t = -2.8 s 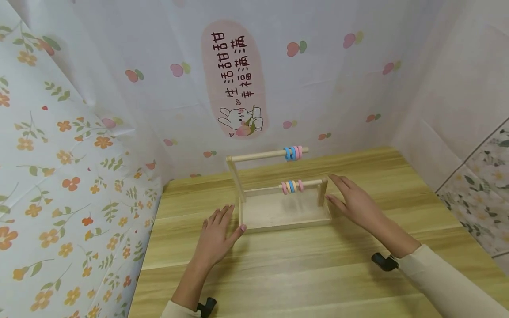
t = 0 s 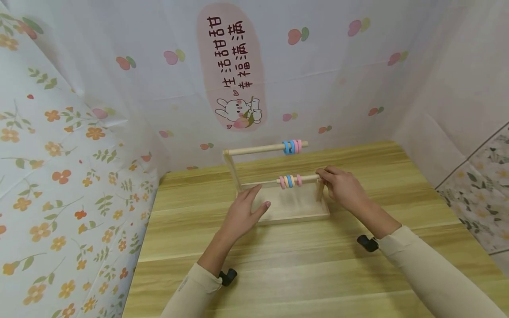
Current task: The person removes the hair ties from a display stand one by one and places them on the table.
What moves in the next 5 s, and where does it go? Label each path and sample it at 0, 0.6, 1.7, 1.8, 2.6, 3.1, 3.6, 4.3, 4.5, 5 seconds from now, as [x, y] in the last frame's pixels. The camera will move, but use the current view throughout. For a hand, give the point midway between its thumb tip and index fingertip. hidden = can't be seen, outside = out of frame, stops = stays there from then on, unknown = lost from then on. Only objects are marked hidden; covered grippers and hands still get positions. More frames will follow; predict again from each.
pink hair tie: [282, 183] [282, 183] [283, 182] [283, 182] [275, 183] [267, 185] [260, 194] [258, 209] [259, 216] [260, 235]
left hand: [268, 194] [276, 189] [286, 183] [286, 184] [280, 184] [272, 185] [262, 200] [259, 215] [260, 222] [259, 241]

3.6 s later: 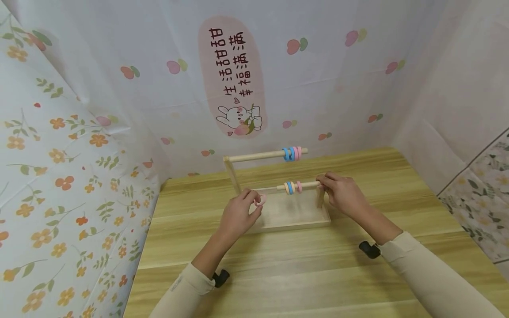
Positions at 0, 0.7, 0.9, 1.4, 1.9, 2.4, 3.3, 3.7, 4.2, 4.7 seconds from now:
pink hair tie: [260, 200] [259, 215] [259, 222] [261, 242] [258, 254] [257, 257] stops
left hand: [263, 206] [260, 221] [260, 228] [260, 247] [257, 260] [254, 264] [259, 261] [265, 243] [269, 222] [271, 207]

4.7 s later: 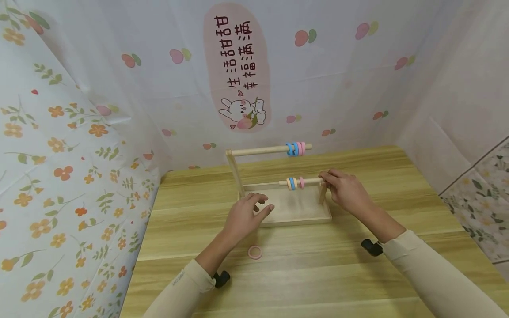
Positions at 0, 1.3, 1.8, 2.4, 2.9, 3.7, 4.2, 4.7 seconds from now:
left hand: [273, 203] [284, 186] [288, 184] [291, 184] [293, 184] [291, 183] [288, 184] [286, 184]

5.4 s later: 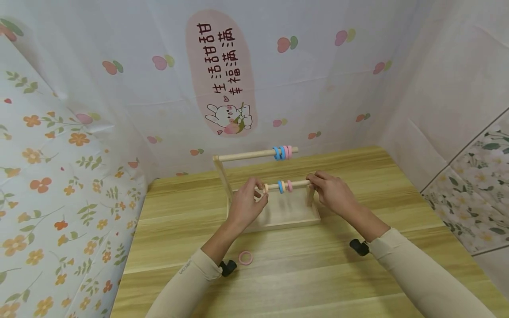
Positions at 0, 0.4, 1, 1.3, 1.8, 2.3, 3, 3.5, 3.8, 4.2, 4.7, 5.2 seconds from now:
cream hair tie: [265, 188] [262, 190] [259, 196] [260, 204] [261, 212] [261, 220] [265, 231] [264, 240] [265, 244] [266, 250] stops
left hand: [268, 193] [265, 194] [261, 202] [262, 208] [262, 218] [261, 226] [263, 237] [262, 245] [263, 249] [263, 254] stops

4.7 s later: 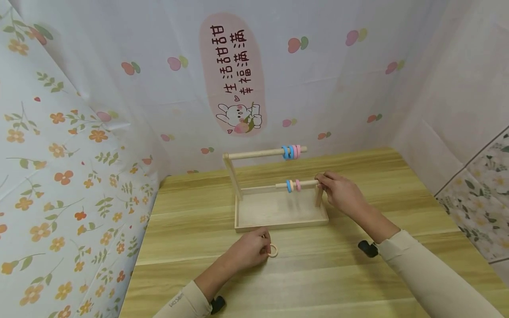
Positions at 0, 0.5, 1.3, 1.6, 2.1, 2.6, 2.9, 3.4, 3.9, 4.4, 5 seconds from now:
blue hair tie: [289, 185] [289, 185] [289, 185] [289, 185] [289, 185] [289, 185] [289, 185] [289, 186] [288, 186] [284, 186] [278, 187]
left hand: [270, 255] [271, 254] [277, 214] [274, 201] [277, 189] [285, 187] [290, 187] [293, 186] [292, 186] [287, 187] [282, 186]

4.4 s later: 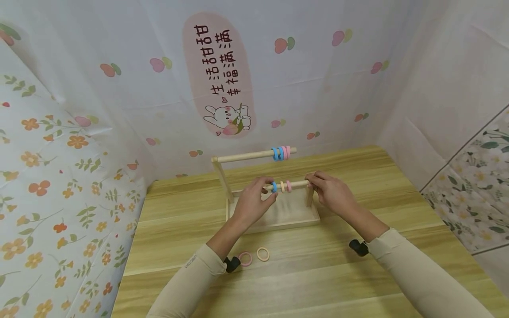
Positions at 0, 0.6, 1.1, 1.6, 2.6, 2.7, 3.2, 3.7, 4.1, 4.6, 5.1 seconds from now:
blue hair tie: [274, 187] [268, 188] [264, 190] [261, 196] [263, 209] [264, 211] [269, 221] [272, 229] [275, 234] [279, 243] [280, 248]
left hand: [278, 188] [273, 187] [268, 196] [265, 204] [266, 217] [267, 219] [270, 228] [272, 235] [274, 241] [277, 249] [279, 252]

